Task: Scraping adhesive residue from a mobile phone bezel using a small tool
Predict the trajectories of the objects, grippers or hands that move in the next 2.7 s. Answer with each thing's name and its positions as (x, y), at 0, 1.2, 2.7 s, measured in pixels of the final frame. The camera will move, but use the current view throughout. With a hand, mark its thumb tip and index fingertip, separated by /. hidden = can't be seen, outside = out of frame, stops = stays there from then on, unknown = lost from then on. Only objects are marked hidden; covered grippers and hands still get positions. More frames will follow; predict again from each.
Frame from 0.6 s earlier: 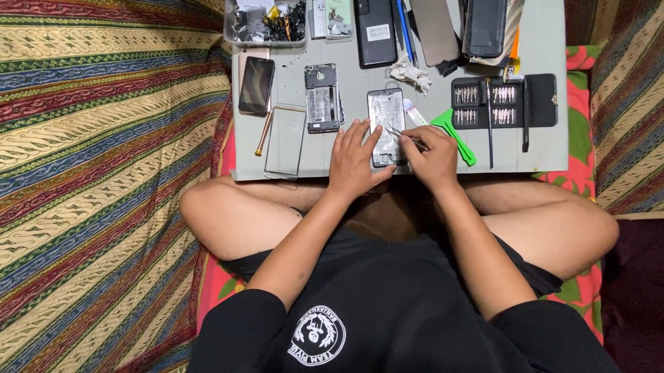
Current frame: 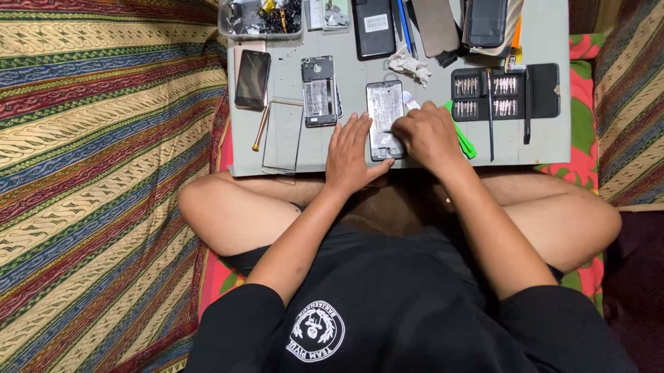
small metal scraping tool: (392, 131) (381, 121) (388, 123)
right hand: (398, 129)/(397, 129) (387, 106)/(388, 116) (399, 114)/(399, 122)

